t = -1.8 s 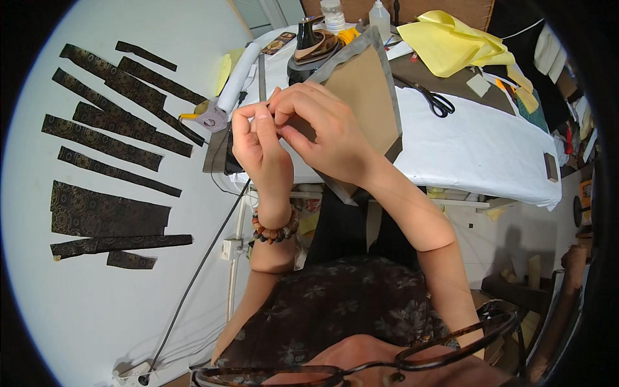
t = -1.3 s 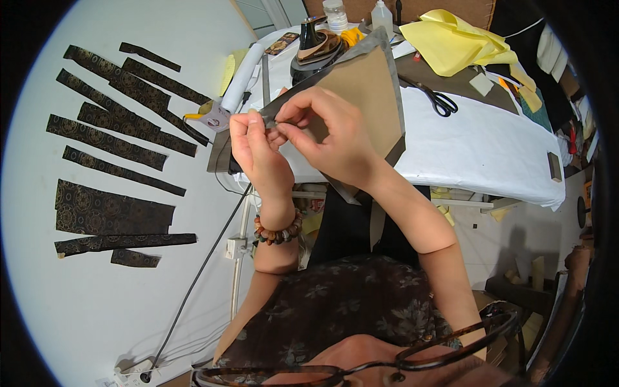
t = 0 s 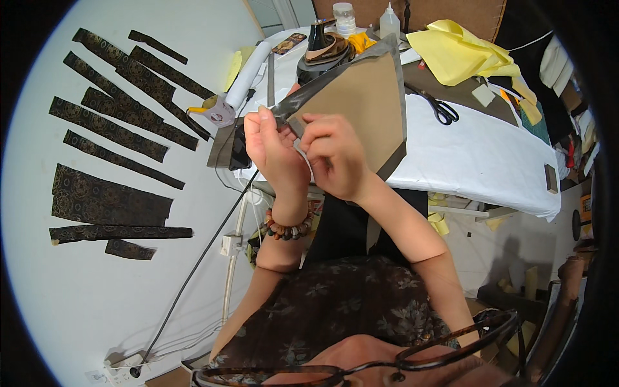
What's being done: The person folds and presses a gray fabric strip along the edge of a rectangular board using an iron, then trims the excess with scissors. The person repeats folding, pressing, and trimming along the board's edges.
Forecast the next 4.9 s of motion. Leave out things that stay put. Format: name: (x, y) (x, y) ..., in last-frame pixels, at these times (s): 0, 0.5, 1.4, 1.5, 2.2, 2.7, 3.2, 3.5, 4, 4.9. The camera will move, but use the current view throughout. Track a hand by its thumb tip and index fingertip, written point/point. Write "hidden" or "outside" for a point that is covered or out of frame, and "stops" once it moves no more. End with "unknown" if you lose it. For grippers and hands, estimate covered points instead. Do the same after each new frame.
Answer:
tan board with gray fabric edging: (358, 112) (363, 114) (372, 115) (374, 114) (392, 102) (407, 114) (404, 116) (415, 117) (435, 130) (378, 205)
left hand: (258, 108)/(273, 122) (268, 112)/(281, 124) (275, 114)/(287, 124) (289, 117)/(292, 116) (399, 131)/(366, 83) (398, 130)/(402, 72) (399, 126)/(396, 67) (406, 133)/(420, 73) (428, 137)/(475, 89) (386, 189)/(422, 140)
right hand: (299, 152)/(307, 148) (300, 130)/(298, 120) (310, 125)/(313, 121) (313, 124)/(318, 121) (398, 114)/(400, 115) (415, 119)/(423, 108) (413, 123)/(424, 117) (452, 144)/(464, 134) (473, 130)/(487, 122) (419, 171)/(432, 164)

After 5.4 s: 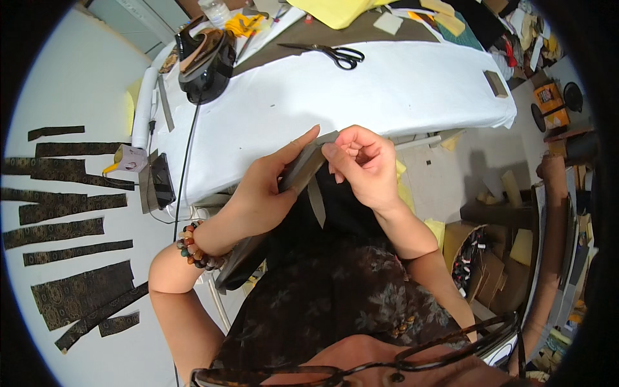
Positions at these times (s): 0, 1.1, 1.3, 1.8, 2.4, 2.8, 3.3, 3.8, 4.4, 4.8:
tan board with gray fabric edging: (288, 189) (341, 187) (341, 182) (358, 204) (368, 199) (370, 199) (367, 202) (364, 204) (370, 208) (361, 208)
left hand: (290, 188)/(314, 128) (351, 187)/(379, 153) (347, 185)/(375, 152) (340, 186)/(368, 148) (338, 178)/(362, 139) (336, 182)/(363, 143) (336, 186)/(365, 144) (336, 185)/(367, 144) (361, 159)/(362, 146) (349, 167)/(358, 147)
right hand: (323, 150)/(329, 150) (380, 175)/(388, 181) (381, 171)/(382, 183) (378, 171)/(377, 186) (356, 177)/(351, 186) (369, 168)/(365, 178) (376, 169)/(376, 191) (370, 167)/(367, 191) (361, 170)/(351, 183) (365, 178)/(357, 182)

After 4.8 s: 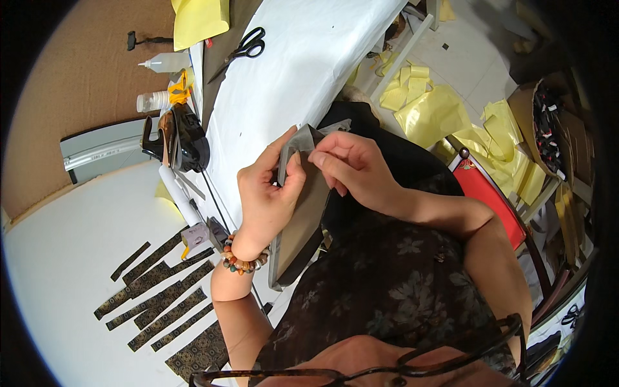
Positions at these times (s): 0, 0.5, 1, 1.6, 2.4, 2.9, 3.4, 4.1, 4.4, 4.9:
tan board with gray fabric edging: (305, 208) (308, 210) (308, 211) (204, 199) (265, 148) (266, 152) (261, 155) stops
black scissors: (234, 54) (234, 54) (234, 54) (234, 54) (228, 46) (243, 138) (239, 146) (241, 141) stops
left hand: (297, 157)/(292, 130) (299, 162)/(297, 136) (296, 160)/(296, 139) (138, 195)/(151, 188) (223, 196)/(224, 193) (232, 176)/(229, 176) stops
right hand: (316, 156)/(316, 164) (318, 153)/(316, 153) (309, 154)/(318, 163) (273, 31)/(272, 28) (254, 34)/(240, 29) (268, 120)/(250, 114) (259, 128)/(241, 123) (258, 116)/(240, 121) (255, 119)/(238, 122) (257, 124)/(241, 123)

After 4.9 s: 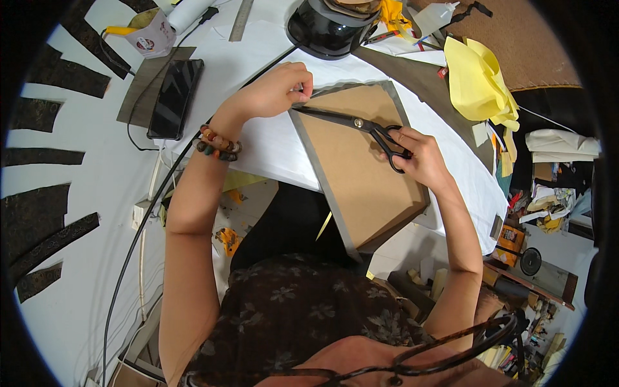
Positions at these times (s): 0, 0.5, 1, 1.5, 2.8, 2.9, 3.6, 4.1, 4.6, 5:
tan board with gray fabric edging: (360, 166) (360, 167) (359, 164) (361, 165) (506, 309) (505, 308) (515, 280) (512, 255) (500, 238) (496, 227)
black scissors: (363, 124) (362, 124) (440, 120) (438, 125) stops
left hand: (301, 98)/(301, 93) (302, 98)/(300, 93) (292, 83)/(289, 78) (290, 108)/(276, 103) (439, 221)/(453, 200) (439, 217)/(455, 200) (424, 217)/(445, 207) (401, 222)/(474, 176) (388, 207)/(447, 165) (404, 204)/(424, 152)
right hand: (391, 156)/(392, 135) (391, 156)/(391, 135) (439, 149)/(446, 137) (420, 157)/(429, 148) (453, 259)/(457, 247) (458, 252)/(454, 249) (454, 242)/(439, 252) (437, 229)/(419, 239) (425, 234)/(401, 237) (409, 205)/(388, 218)

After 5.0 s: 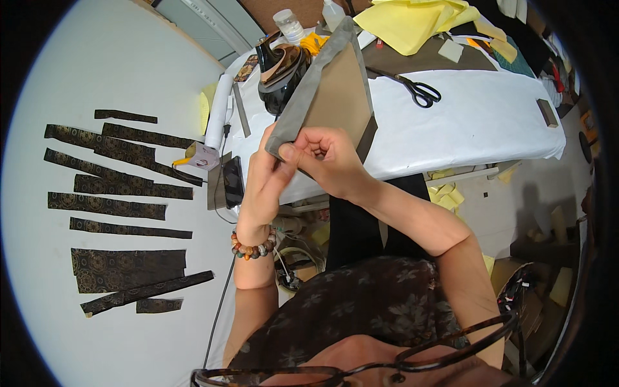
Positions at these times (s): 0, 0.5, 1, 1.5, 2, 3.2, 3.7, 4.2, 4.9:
tan board with gray fabric edging: (331, 108) (330, 114) (327, 116) (325, 111) (328, 111) (334, 102) (337, 104) (314, 115) (348, 160)
left hand: (289, 152)/(291, 123) (288, 142)/(294, 126) (301, 149)/(298, 120) (306, 155)/(300, 123) (306, 158)/(300, 119) (299, 143)/(298, 117) (305, 143)/(300, 132) (272, 122)/(269, 121) (288, 193)/(284, 193)
right hand: (282, 151)/(296, 165) (295, 156)/(298, 167) (331, 123)/(332, 150) (304, 138)/(303, 135) (316, 143)/(318, 143) (305, 127)/(316, 134) (307, 127)/(324, 139) (330, 108)/(343, 119) (428, 91)/(429, 81)

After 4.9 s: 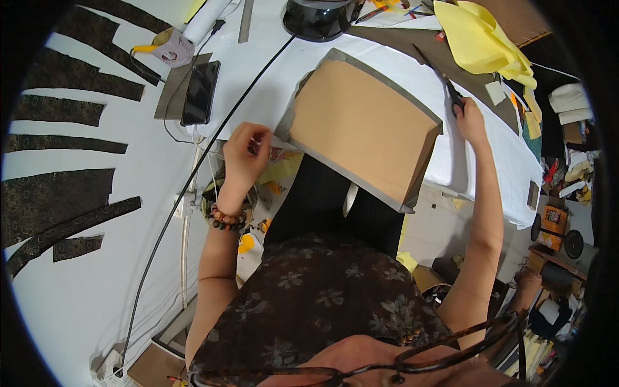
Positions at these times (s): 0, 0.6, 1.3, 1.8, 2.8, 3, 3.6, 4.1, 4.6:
black scissors: (449, 85) (365, 118) (353, 112) (453, 94) (448, 92) stops
left hand: (270, 133)/(266, 130) (286, 142)/(285, 139) (289, 150)/(288, 145) (297, 149)/(286, 139) (286, 152)/(286, 150) (291, 153)/(291, 150) (291, 152)/(290, 148) (279, 134)/(281, 129) (283, 137)/(280, 132)
right hand: (456, 106)/(462, 100) (392, 156)/(396, 129) (371, 147)/(381, 130) (452, 112)/(462, 103) (306, 132)/(296, 132) (308, 132)/(297, 132) (312, 127)/(305, 126) (294, 138)/(296, 129) (297, 135)/(301, 133)

